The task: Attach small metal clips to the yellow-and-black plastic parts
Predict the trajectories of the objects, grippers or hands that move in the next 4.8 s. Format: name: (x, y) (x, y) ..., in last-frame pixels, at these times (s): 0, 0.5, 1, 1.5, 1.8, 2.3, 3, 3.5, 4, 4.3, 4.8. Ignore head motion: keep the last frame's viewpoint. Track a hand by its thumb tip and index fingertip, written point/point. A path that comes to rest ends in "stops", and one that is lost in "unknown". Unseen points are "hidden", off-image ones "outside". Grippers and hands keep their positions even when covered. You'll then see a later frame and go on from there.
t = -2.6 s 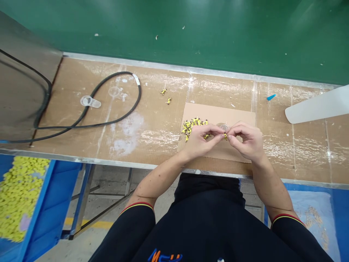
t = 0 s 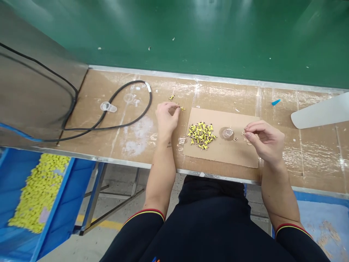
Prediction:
yellow-and-black plastic part: hidden hidden hidden hidden hidden hidden hidden hidden (207, 119) (210, 120) (224, 131)
tiny beige clip: hidden hidden hidden hidden hidden (249, 134) (229, 139) (235, 133) (232, 134) (232, 134) (242, 136)
left hand: (177, 109)/(180, 108) (190, 125)/(193, 121) (199, 125)/(201, 127) (202, 117)/(204, 117) (207, 118)/(207, 118) (220, 132)/(228, 133) (229, 139)/(229, 140) (206, 124)/(213, 118) (211, 121)/(208, 113) (214, 122)/(211, 114) (226, 136)/(225, 126)
right hand: (244, 134)/(245, 134) (252, 132)/(250, 131) (244, 134)/(242, 135) (250, 132)/(247, 135) (248, 134)/(246, 138) (248, 135)/(250, 136) (228, 142)/(229, 142) (236, 135)/(236, 138) (235, 136)/(233, 138) (235, 135)/(233, 138) (242, 136)/(243, 140)

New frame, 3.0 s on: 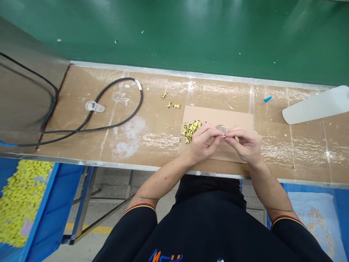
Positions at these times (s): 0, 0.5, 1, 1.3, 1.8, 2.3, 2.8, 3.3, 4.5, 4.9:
yellow-and-black plastic part: hidden hidden (201, 117) (204, 118) (219, 129) (218, 131) (223, 134) (224, 135) (226, 138) (226, 138)
tiny beige clip: (224, 136) (229, 130) (227, 131) (227, 131) (237, 133) (237, 133) (230, 136) (229, 137) hidden hidden
left hand: (224, 136)/(224, 138) (201, 122)/(207, 116) (205, 119)/(202, 111) (208, 120)/(206, 112) (221, 133)/(219, 123) (221, 133)/(218, 126) (225, 138)/(221, 132) (227, 142)/(222, 135) (229, 142)/(228, 138) (228, 140)/(229, 137)
right hand: (223, 140)/(224, 139) (231, 132)/(230, 135) (230, 133)/(227, 135) (230, 133)/(228, 135) (236, 133)/(238, 137) (235, 134)/(237, 137) (229, 137)/(231, 139) (228, 139)/(230, 140) (226, 138)/(228, 140) (225, 138)/(227, 140)

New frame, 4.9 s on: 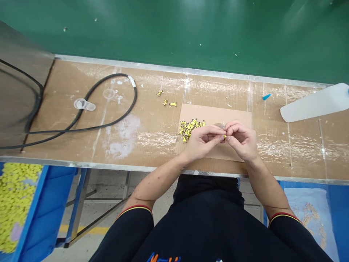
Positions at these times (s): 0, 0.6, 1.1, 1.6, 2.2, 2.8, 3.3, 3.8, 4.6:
yellow-and-black plastic part: (225, 137) (224, 136) (224, 137) (223, 138) (224, 138) (224, 138) (205, 118) (176, 115) (140, 111)
left hand: (226, 139)/(227, 137) (224, 137)/(226, 138) (221, 138)/(226, 134) (220, 139)/(226, 130) (222, 140)/(223, 140) (223, 140)/(223, 137) (202, 121)/(202, 121) (162, 112)/(166, 104) (193, 126)/(194, 128)
right hand: (224, 137)/(226, 139) (223, 137)/(225, 140) (223, 140)/(225, 141) (222, 140)/(225, 142) (224, 143)/(226, 138) (222, 145)/(226, 146) (226, 138)/(227, 134) (239, 127)/(238, 127) (240, 135)/(238, 137)

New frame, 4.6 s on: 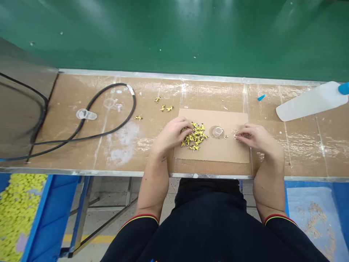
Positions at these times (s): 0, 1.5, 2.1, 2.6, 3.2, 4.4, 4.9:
yellow-and-black plastic part: hidden hidden hidden hidden hidden (200, 125) (209, 128)
tiny beige clip: hidden hidden hidden (226, 138) (219, 145) (220, 132) (229, 135)
left hand: (191, 129)/(192, 132) (185, 120)/(191, 122) (186, 120)/(193, 123) (217, 143)/(217, 139) (219, 144)/(217, 147) (206, 128)/(199, 126) (210, 130)/(210, 121)
right hand: (237, 136)/(236, 138) (236, 137)/(236, 140) (237, 132)/(238, 136) (229, 138)/(226, 142) (220, 146)/(228, 137) (223, 134)/(228, 131) (229, 136)/(246, 132)

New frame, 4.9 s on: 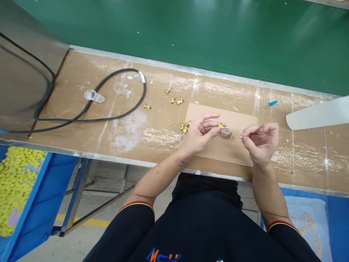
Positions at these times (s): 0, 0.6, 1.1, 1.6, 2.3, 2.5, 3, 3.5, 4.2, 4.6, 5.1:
yellow-and-black plastic part: (221, 127) (227, 134) (223, 137) (218, 137) (220, 138) (227, 136) (231, 137) (231, 137) (228, 140) (227, 141) (226, 143)
tiny beige clip: (240, 136) (239, 139) (240, 140) (238, 140) (229, 145) (233, 142) (234, 137) (234, 136) hidden hidden hidden
left hand: (222, 129)/(222, 120) (230, 138)/(229, 134) (228, 141)/(215, 138) (221, 143)/(210, 141) (221, 141)/(213, 146) (229, 138)/(221, 147) (233, 138)/(229, 149) (234, 139)/(230, 150) (231, 142)/(222, 150) (228, 143)/(218, 151) (224, 145)/(214, 150)
right hand: (240, 137)/(258, 136) (239, 141)/(257, 141) (241, 140)/(255, 140) (238, 142)/(253, 140) (230, 145)/(244, 144) (234, 142)/(249, 142) (235, 139)/(251, 140) (234, 138)/(250, 141) (230, 139)/(244, 139) (228, 140)/(242, 140) (226, 144)/(231, 138)

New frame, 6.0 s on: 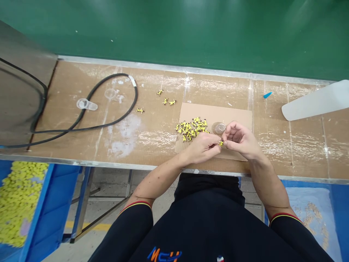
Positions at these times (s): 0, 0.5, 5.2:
left hand: (219, 147)/(209, 151) (223, 149)/(208, 153) (234, 186)/(237, 184)
right hand: (220, 145)/(227, 136) (225, 144)/(220, 141) unknown

